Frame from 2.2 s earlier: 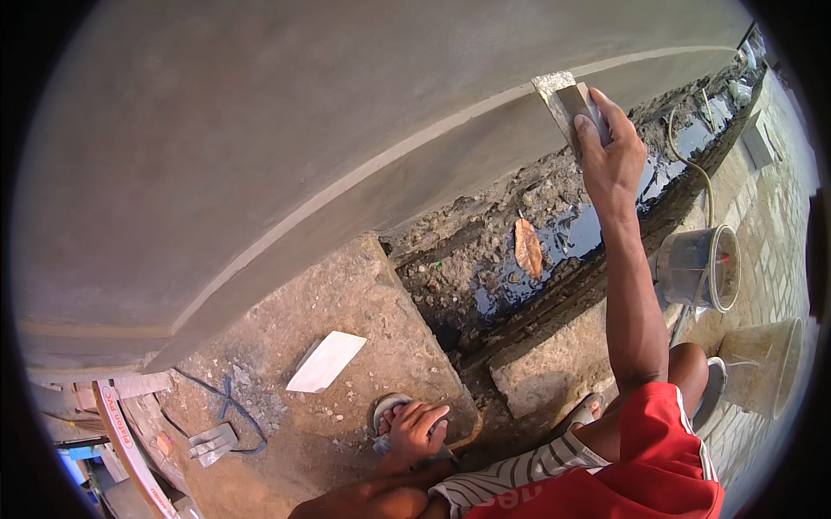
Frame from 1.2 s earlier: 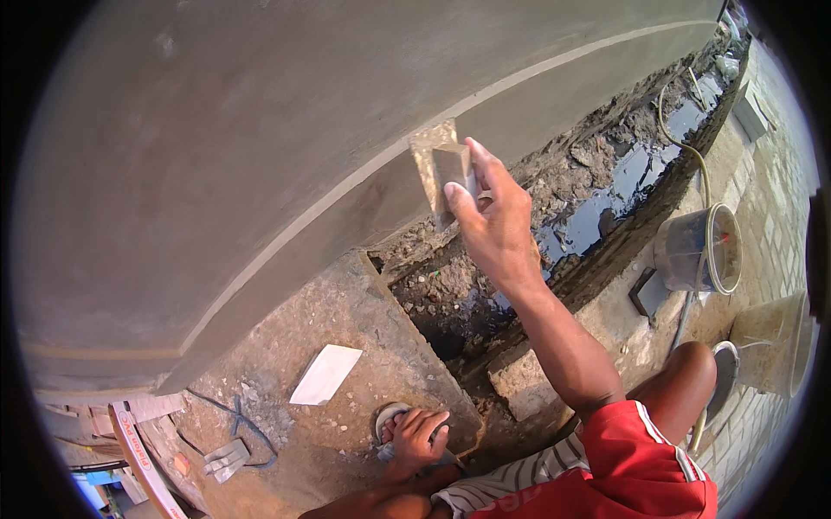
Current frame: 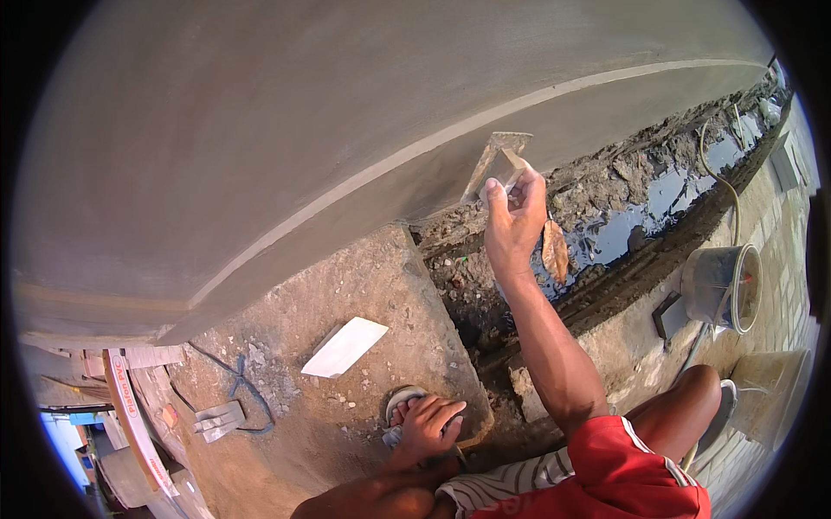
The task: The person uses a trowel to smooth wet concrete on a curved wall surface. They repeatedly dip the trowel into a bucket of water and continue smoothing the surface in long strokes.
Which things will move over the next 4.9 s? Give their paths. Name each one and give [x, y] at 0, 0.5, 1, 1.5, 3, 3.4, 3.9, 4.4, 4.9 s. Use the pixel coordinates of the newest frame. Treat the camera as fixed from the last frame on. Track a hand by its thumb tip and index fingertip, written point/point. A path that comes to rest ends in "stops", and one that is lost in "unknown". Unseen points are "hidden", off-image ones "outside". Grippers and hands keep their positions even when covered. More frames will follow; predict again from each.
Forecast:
small rectangular finishing trowel: [497, 167] [460, 166] [439, 166] [438, 199] [358, 227] [448, 175] [286, 243] [308, 244] [277, 256]
left hand: [457, 418]/[462, 404] [462, 418]/[465, 404] [463, 418]/[467, 403] [464, 417]/[469, 402] [472, 416]/[475, 401] [472, 418]/[474, 402] [472, 415]/[474, 399] [478, 415]/[482, 398] [478, 416]/[483, 400]
right hand: [491, 184]/[509, 164] [452, 189]/[470, 167] [438, 191]/[448, 160] [447, 221]/[448, 191] [393, 234]/[358, 231] [484, 194]/[451, 183] [325, 257]/[291, 255] [349, 250]/[306, 251] [308, 248]/[261, 243]

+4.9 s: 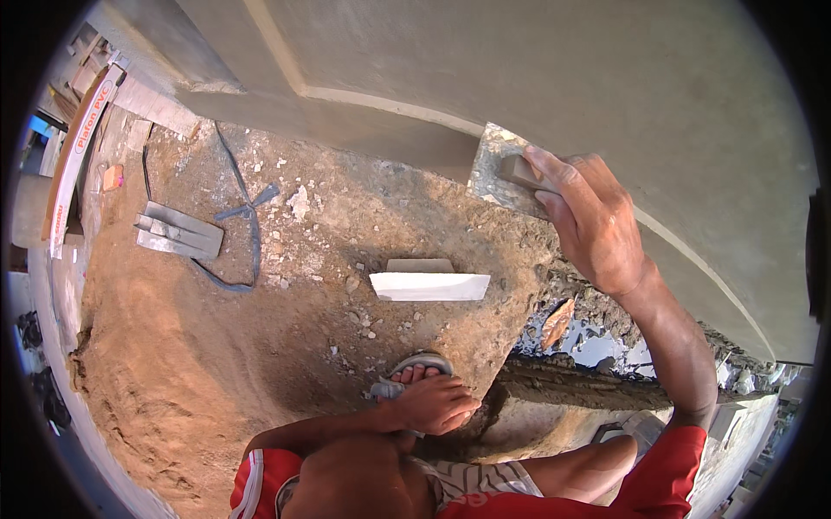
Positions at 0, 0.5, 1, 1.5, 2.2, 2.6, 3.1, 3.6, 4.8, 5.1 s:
small rectangular finishing trowel: [515, 173] [601, 210] [481, 152] [616, 218] [650, 244] [707, 287] [689, 317] [647, 285] [669, 460] outside
left hand: [461, 414]/[477, 404] [461, 413]/[476, 402] [460, 412]/[476, 401] [457, 414]/[469, 404] [451, 410]/[465, 400] [448, 404]/[461, 395] [442, 400]/[453, 392] [440, 397]/[451, 388] [462, 409]/[476, 402] [453, 397]/[463, 391]
right hand: [546, 200]/[530, 152] [625, 223]/[612, 186] [526, 162]/[499, 132] [630, 228]/[619, 190] [668, 250]/[659, 233] [720, 296]/[718, 278] [687, 326]/[695, 316] [655, 290]/[664, 289] [671, 461]/[676, 449] outside

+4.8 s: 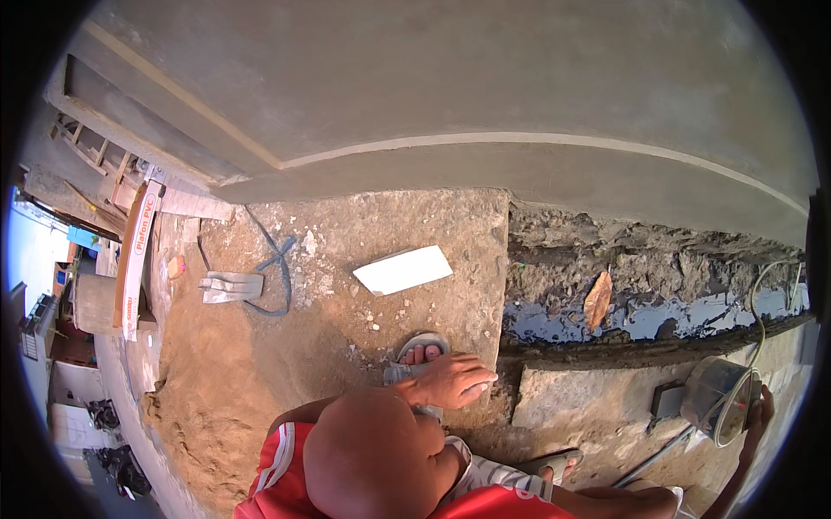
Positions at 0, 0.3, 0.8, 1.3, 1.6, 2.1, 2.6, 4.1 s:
small rectangular finishing trowel: [754, 402] [711, 503] outside [639, 498] [638, 492] [627, 494] [675, 495] [419, 160]
left hand: [481, 387]/[493, 376] [474, 378]/[484, 371] [429, 345]/[429, 336] [432, 343]/[432, 334] [429, 347]/[431, 337] [428, 346]/[431, 336] [428, 367]/[438, 351] [486, 401]/[502, 378]
right hand: [756, 402]/[760, 386] [715, 506]/[722, 494] outside [639, 505]/[641, 502] [638, 499]/[641, 495] [631, 501]/[634, 494] [674, 503]/[680, 490] [451, 181]/[421, 164]

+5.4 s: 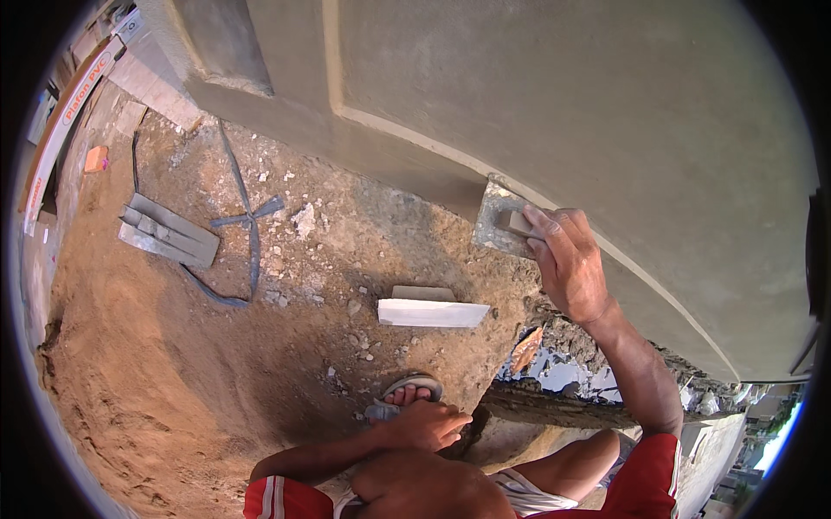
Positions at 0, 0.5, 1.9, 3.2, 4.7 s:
small rectangular finishing trowel: [510, 221] [555, 229] [608, 287] [532, 256] [566, 236]
right hand: [539, 246]/[527, 212] [582, 243]/[571, 214] [618, 310]/[625, 278] [547, 280]/[542, 253] [589, 247]/[576, 221]

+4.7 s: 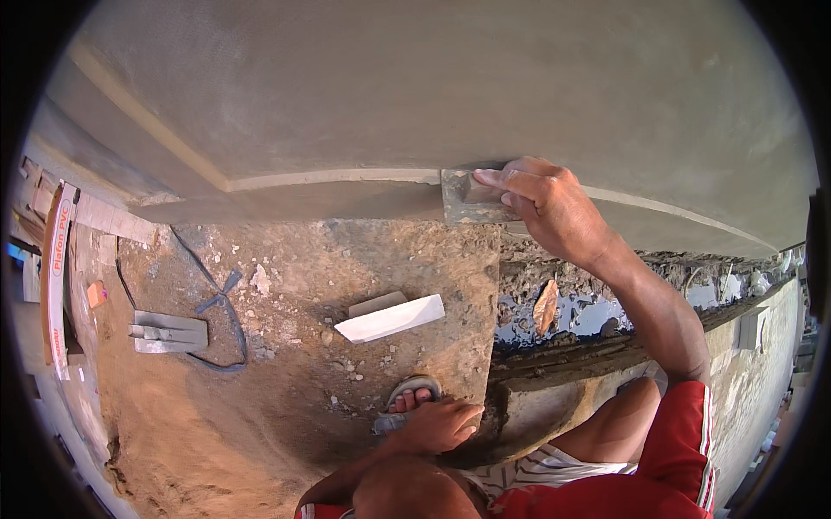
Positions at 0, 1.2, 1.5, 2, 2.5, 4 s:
small rectangular finishing trowel: [476, 196] [449, 230] [396, 200] [360, 187] [353, 209] [434, 220]
right hand: [509, 195]/[480, 175] [472, 247]/[447, 228] [427, 231]/[399, 208] [400, 210]/[365, 193] [397, 218]/[351, 197] [460, 237]/[432, 220]

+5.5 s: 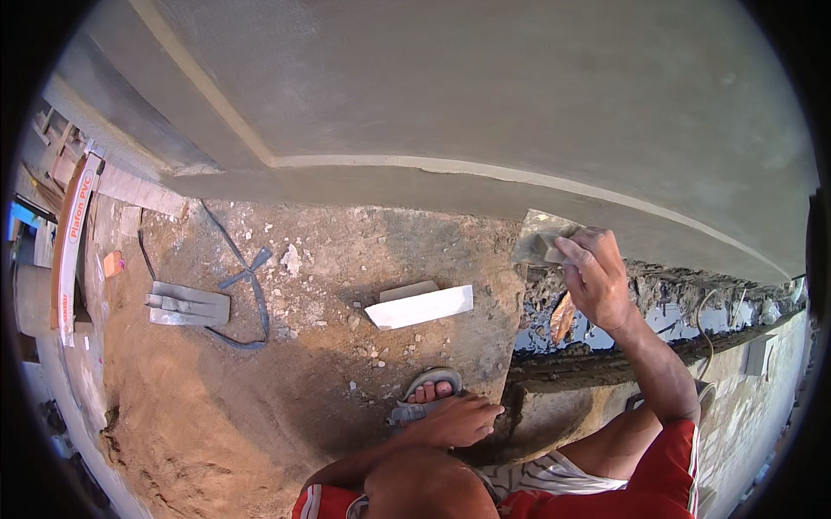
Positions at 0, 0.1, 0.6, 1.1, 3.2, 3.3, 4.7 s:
small rectangular finishing trowel: [548, 240] [491, 221] [457, 219] [354, 184] [334, 171] [325, 173] [304, 173]
left hand: [487, 431]/[499, 409] [486, 432]/[498, 410] [489, 432]/[501, 410] [496, 431]/[507, 406] [507, 415]/[512, 394] [505, 411]/[508, 390] [517, 418]/[518, 408]
right hand: [573, 258]/[563, 235] [517, 246]/[500, 225] [480, 241]/[455, 219] [385, 210]/[354, 189] [358, 161]/[329, 147] [347, 160]/[319, 146] [321, 160]/[298, 150]

